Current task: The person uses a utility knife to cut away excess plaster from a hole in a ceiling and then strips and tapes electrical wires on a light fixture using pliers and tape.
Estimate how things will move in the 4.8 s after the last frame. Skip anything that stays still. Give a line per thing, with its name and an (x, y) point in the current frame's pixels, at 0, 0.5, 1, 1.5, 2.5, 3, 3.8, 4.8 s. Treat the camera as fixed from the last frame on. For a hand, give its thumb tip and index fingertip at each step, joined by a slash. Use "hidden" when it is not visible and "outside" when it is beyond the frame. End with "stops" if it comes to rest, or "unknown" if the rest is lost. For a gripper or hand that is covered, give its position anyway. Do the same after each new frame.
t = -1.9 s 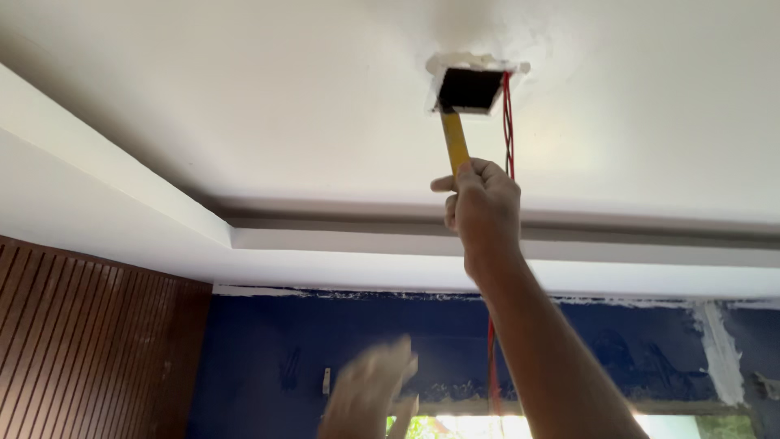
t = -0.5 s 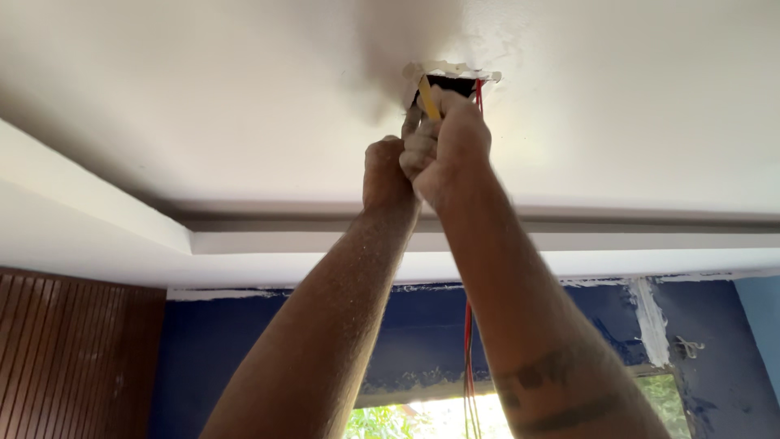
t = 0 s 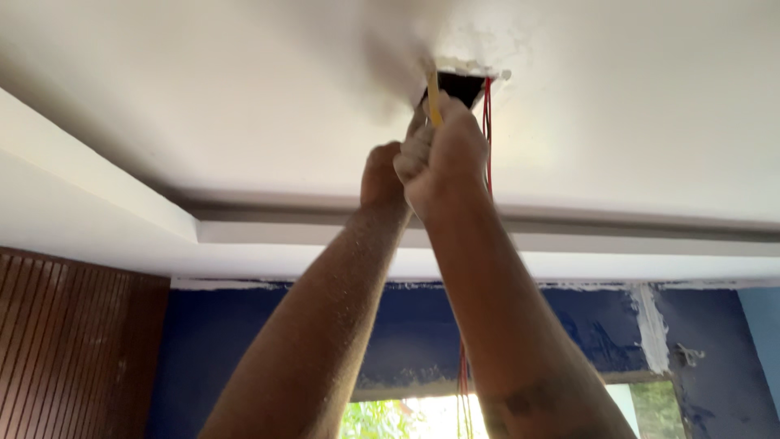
yellow utility knife: (435, 106) (440, 98) (446, 112) (444, 109) (449, 101) (453, 122) (455, 114) (456, 96)
left hand: (410, 178)/(409, 171) (395, 181)/(401, 174) (407, 175)/(409, 172) (402, 174)/(415, 148) (397, 185)/(418, 133) (405, 180)/(426, 130) (412, 179)/(423, 137) (403, 188)/(433, 112)
right hand: (447, 99)/(434, 109) (441, 89)/(425, 94) (450, 111)/(435, 116) (452, 105)/(441, 119) (459, 94)/(436, 95) (466, 122)/(445, 129) (456, 99)/(430, 111) (468, 96)/(441, 105)

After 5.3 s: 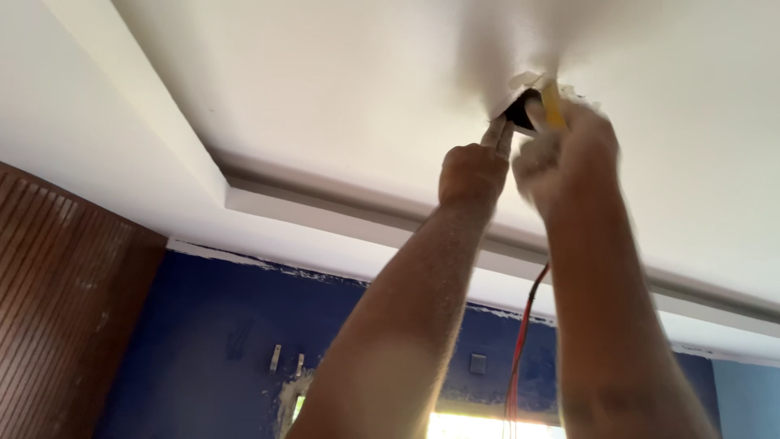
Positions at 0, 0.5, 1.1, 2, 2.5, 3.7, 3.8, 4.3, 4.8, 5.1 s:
yellow utility knife: (553, 109) (556, 142) (548, 134) (561, 111) (560, 96) (559, 105) (560, 104) (564, 120) (561, 169) (560, 140)
right hand: (568, 104)/(533, 110) (568, 150)/(536, 151) (557, 123)/(527, 127) (575, 100)/(543, 106) (576, 91)/(552, 89) (574, 96)/(563, 106) (571, 99)/(560, 111) (579, 127)/(567, 132) (561, 186)/(537, 189) (570, 150)/(581, 156)

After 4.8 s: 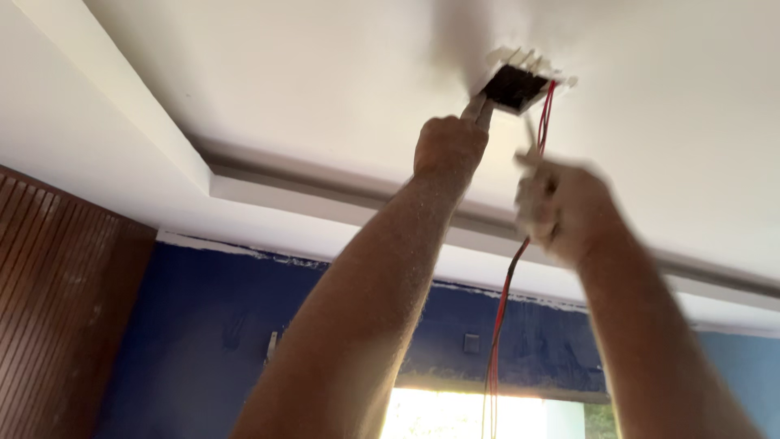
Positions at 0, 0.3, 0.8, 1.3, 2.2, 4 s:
yellow utility knife: (533, 146) (532, 117) (531, 105) (531, 101) (538, 97) hidden
right hand: (533, 163)/(510, 167) (541, 127)/(551, 132) (534, 109)/(543, 119) (539, 108)/(549, 115) (546, 105)/(552, 115) outside

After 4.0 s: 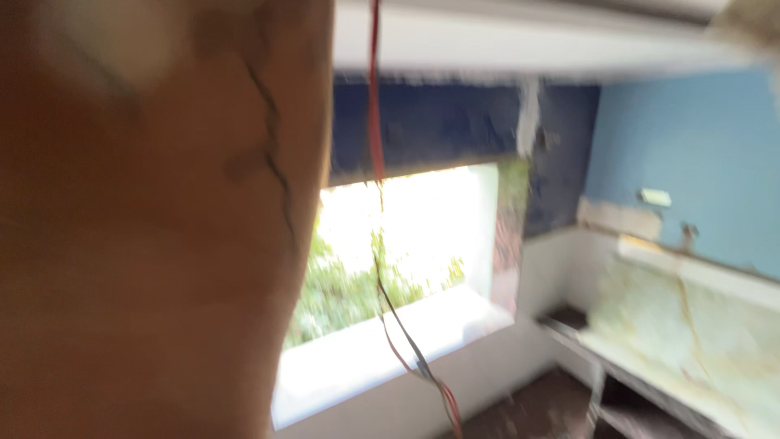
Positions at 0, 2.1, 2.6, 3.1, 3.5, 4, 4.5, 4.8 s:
right hand: (734, 51)/(720, 136) outside/(554, 27) outside outside outside outside outside outside

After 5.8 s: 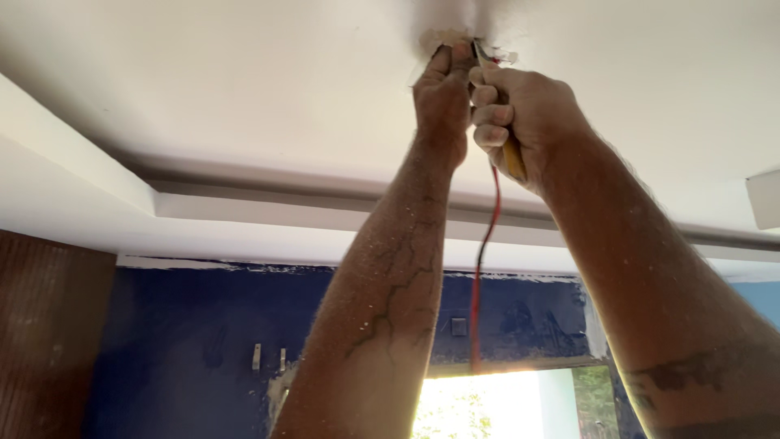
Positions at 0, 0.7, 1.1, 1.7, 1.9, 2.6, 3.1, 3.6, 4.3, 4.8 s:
yellow utility knife: (502, 118) (484, 106) (489, 105) (491, 108) (487, 89) (475, 48) (474, 54) (470, 49) (483, 81) (479, 52)
left hand: (460, 45)/(482, 51) (462, 81)/(471, 54) (466, 72)/(474, 54) (461, 111)/(455, 106) (457, 116)/(453, 79) (438, 115)/(452, 91) (445, 125)/(452, 105) (451, 132)/(453, 116) (433, 125)/(453, 81) (439, 127)/(451, 86)
right hand: (492, 70)/(474, 76) (481, 54)/(467, 57) (482, 48)/(468, 60) (477, 39)/(461, 41) (485, 72)/(469, 63) (479, 50)/(457, 52) (481, 63)/(472, 60) (472, 68)/(454, 64) (483, 105)/(491, 107) (480, 63)/(466, 69)

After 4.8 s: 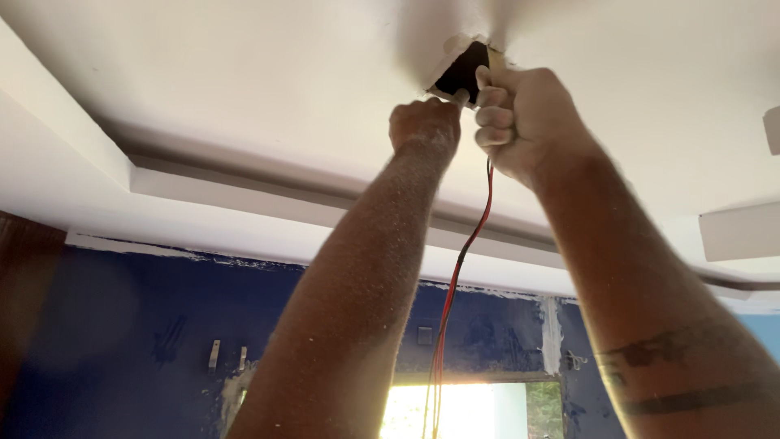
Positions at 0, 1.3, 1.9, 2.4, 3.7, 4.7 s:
yellow utility knife: (497, 65) (494, 68) (498, 60) hidden hidden (534, 85)
red and black electrical wires: (462, 256) (462, 256) (462, 256) (462, 256) (462, 256) (466, 236)
left hand: (441, 134)/(456, 95) (427, 131)/(450, 85) (430, 127)/(449, 84) (424, 116)/(447, 85) (433, 121)/(451, 92) (485, 101)/(466, 87)
right hand: (496, 75)/(483, 79) (499, 67)/(477, 74) (496, 75)/(480, 74) (502, 54)/(496, 70) (521, 80)/(497, 68) (543, 96)/(525, 109)

